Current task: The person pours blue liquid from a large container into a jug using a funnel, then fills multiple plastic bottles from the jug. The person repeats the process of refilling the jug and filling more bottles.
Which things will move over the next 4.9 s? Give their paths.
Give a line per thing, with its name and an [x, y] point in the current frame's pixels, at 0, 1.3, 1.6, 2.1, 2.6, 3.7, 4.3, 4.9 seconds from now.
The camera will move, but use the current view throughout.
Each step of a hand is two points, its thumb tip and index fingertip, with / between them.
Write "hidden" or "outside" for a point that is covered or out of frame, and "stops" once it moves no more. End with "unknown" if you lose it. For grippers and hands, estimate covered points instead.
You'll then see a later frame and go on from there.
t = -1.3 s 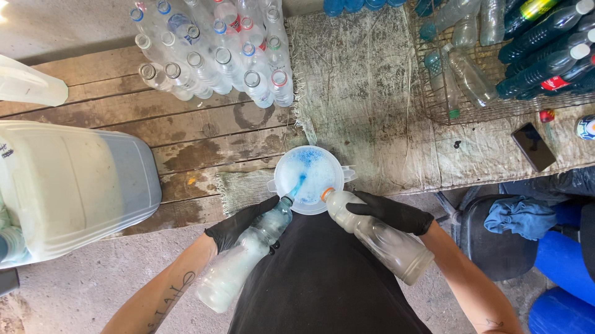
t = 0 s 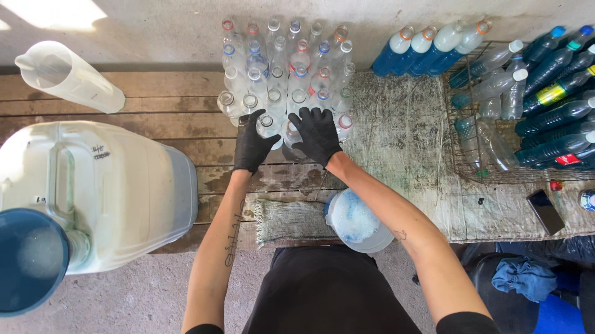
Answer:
contoured plastic bottle with orange neck ring: [392, 52] [411, 46] [414, 59] [433, 108] [355, 235] [339, 263] [338, 266] [337, 284]
contoured plastic bottle with orange neck ring: [413, 52] [430, 45] [427, 60] [482, 139] [466, 246] [443, 270] [451, 269] [457, 285]
left hand: [279, 139]/[262, 111] [414, 63]/[401, 36] [412, 72]/[404, 51] [427, 124]/[417, 90] [356, 245]/[338, 204] [356, 245]/[344, 225] [362, 247]/[345, 226] [361, 258]/[345, 243]
right hand: [297, 147]/[291, 118] [423, 53]/[441, 28] [415, 72]/[428, 52] [475, 147]/[510, 126] [440, 241]/[446, 215] [404, 246]/[403, 226] [404, 237]/[406, 223] [406, 254]/[403, 240]

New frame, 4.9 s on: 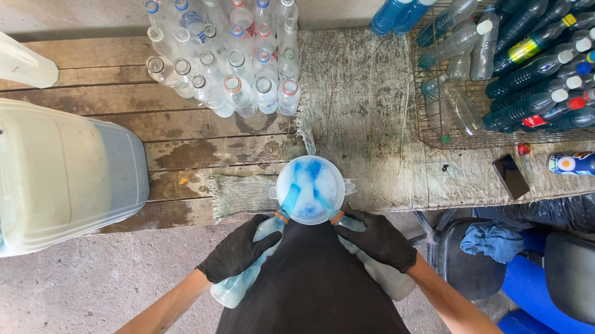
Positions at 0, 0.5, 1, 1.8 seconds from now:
contoured plastic bottle with orange neck ring: [249, 261] [254, 258] [252, 253] [153, 165]
contoured plastic bottle with orange neck ring: [374, 257] [364, 250] [358, 248] [213, 176]
left hand: [283, 233]/[275, 218] [269, 210]/[287, 210] [273, 210]/[284, 209] [179, 172]/[151, 140]
right hand: [333, 227]/[337, 213] [332, 200]/[338, 214] [335, 200]/[345, 210] [222, 181]/[227, 144]

